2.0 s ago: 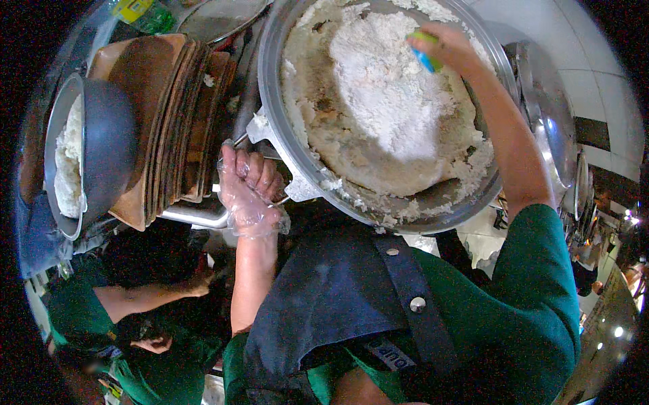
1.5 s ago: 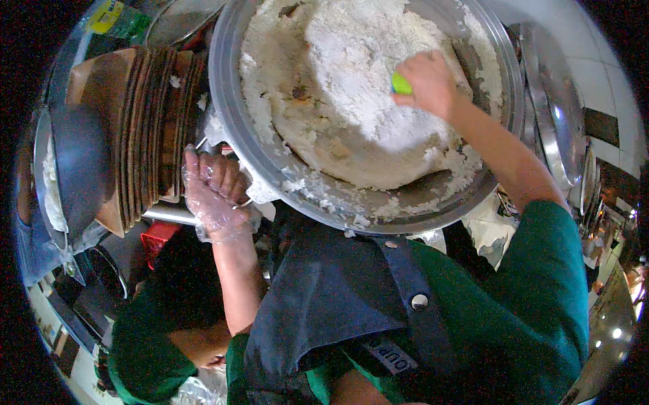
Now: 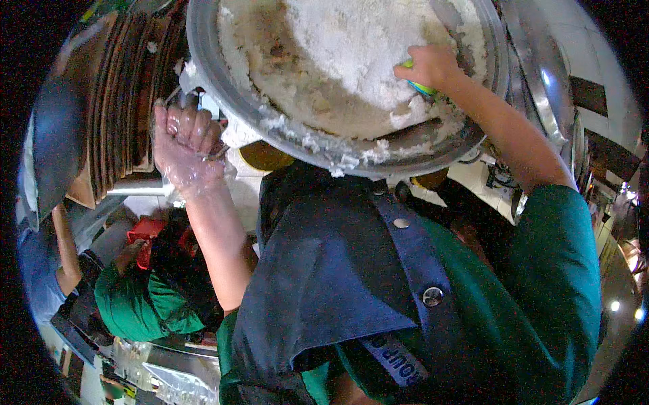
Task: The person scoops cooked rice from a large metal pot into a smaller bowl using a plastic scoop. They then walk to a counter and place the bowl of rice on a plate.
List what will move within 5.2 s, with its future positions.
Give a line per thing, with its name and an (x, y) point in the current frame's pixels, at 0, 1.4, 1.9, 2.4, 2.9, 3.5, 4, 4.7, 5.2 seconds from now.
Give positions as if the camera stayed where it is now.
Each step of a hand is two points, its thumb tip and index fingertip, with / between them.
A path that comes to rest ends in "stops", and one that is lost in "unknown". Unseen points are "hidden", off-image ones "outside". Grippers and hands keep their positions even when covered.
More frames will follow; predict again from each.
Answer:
green and blue plastic scoop: (418, 78) (519, 147) (545, 203) (554, 211) (573, 194) (567, 191) (559, 194) (567, 203) (559, 127)
steel lid with metal handle: (537, 71) (537, 71) (549, 72) (526, 58) (482, 2) (400, 42) (431, 21) (431, 21) hidden
steel lid with black handle: hidden (545, 103) (545, 103) (545, 103) (545, 103) (545, 103) (545, 103) (518, 59) (358, 24)
left hand: (156, 111)/(175, 131) (130, 129)/(112, 119) (549, 58)/(566, 52) (566, 67)/(562, 54) unknown
right hand: (398, 68)/(419, 59) (553, 146)/(534, 113) (560, 204)/(557, 190) (565, 222)/(565, 205) (584, 200)/(582, 183) (582, 203)/(579, 180) (569, 201)/(566, 183) (579, 216)/(577, 195) (576, 135)/(570, 119)

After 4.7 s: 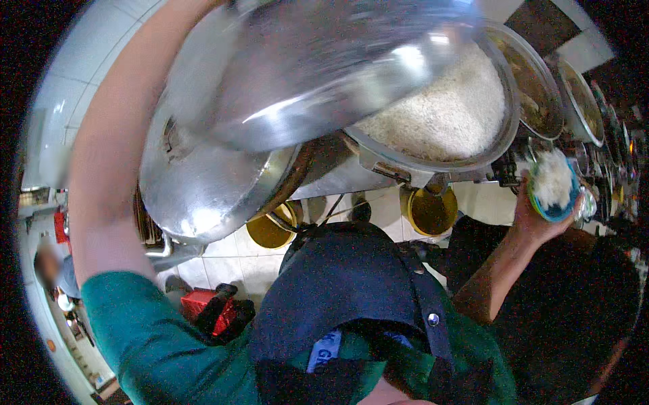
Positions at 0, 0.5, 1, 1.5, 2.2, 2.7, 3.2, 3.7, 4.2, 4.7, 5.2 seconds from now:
green and blue plastic scoop: (554, 188) (479, 88) (471, 86) (472, 126) (446, 136) (431, 134) (448, 149) (470, 106) (485, 83) (455, 114) (460, 113)
steel lid with black handle: (330, 66) (220, 135) (225, 129) stops
gray rice bowl with wire handle: (97, 222) (97, 222) (97, 222) (106, 212) (98, 225) (104, 214) (103, 217) (86, 211) (141, 207) (318, 254) (357, 278)
left hand: outside (185, 99)/(188, 95) (106, 152)/(105, 151) (98, 237)/(101, 239) (99, 247)/(92, 250) (92, 238)/(97, 241) (83, 241)/(84, 236) (58, 244)/(57, 237) (44, 275)/(51, 277) (182, 313)/(204, 329) (296, 303)/(298, 303)
right hand: (580, 196)/(569, 166) (504, 78)/(489, 65) (506, 77)/(497, 62) (512, 120)/(506, 99) (468, 128)/(479, 109) (448, 120)/(465, 98) (493, 142)/(471, 112) (503, 91)/(493, 75) (465, 71)/(479, 67) (433, 110)/(452, 93) (433, 104)/(456, 87)

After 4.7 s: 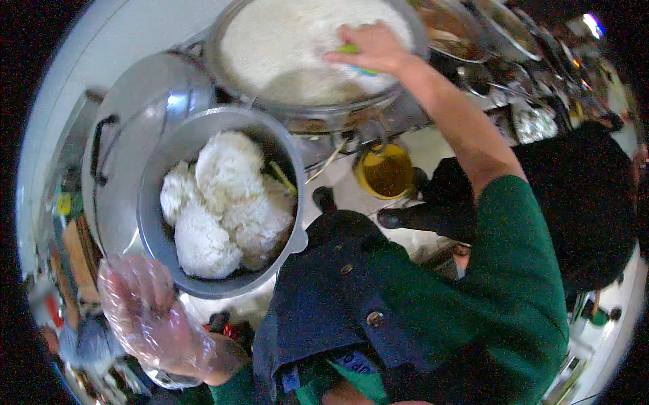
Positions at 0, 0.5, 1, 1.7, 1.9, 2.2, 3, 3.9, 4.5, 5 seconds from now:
green and blue plastic scoop: (357, 58) (362, 56) (351, 82) outside (385, 5) (388, 13) (376, 70) outside (320, 15) (239, 84)
gray rice bowl with wire handle: (222, 200) (285, 238) (290, 208) (301, 133) (312, 93) (302, 84) (295, 94) (292, 84) (295, 95) (311, 118)
left hand: (103, 274)/(128, 297) (217, 261)/(222, 263) (234, 231)/(236, 223) (181, 126)/(206, 151) (202, 89)/(221, 88) (191, 100)/(212, 117) (190, 106)/(209, 136) (200, 91)/(213, 103) (192, 94)/(209, 121) (209, 99)/(221, 127)
right hand: (332, 60)/(350, 42) (330, 55)/(352, 35) (320, 83)/(340, 69) outside outside outside (350, 66)/(362, 52) outside (264, 22)/outside (243, 92)/(221, 58)

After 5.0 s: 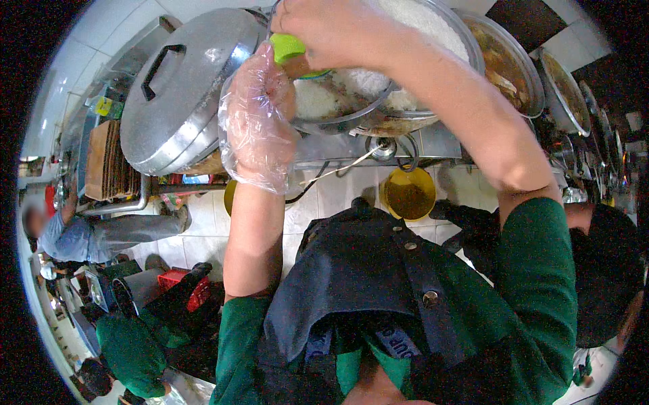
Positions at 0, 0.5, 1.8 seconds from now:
green and blue plastic scoop: (296, 54) (416, 67) (399, 9)
gray rice bowl with wire handle: (340, 93) (335, 75) (336, 65)
right hand: (297, 60)/(289, 28) (408, 72)/(414, 55) (379, 11)/outside

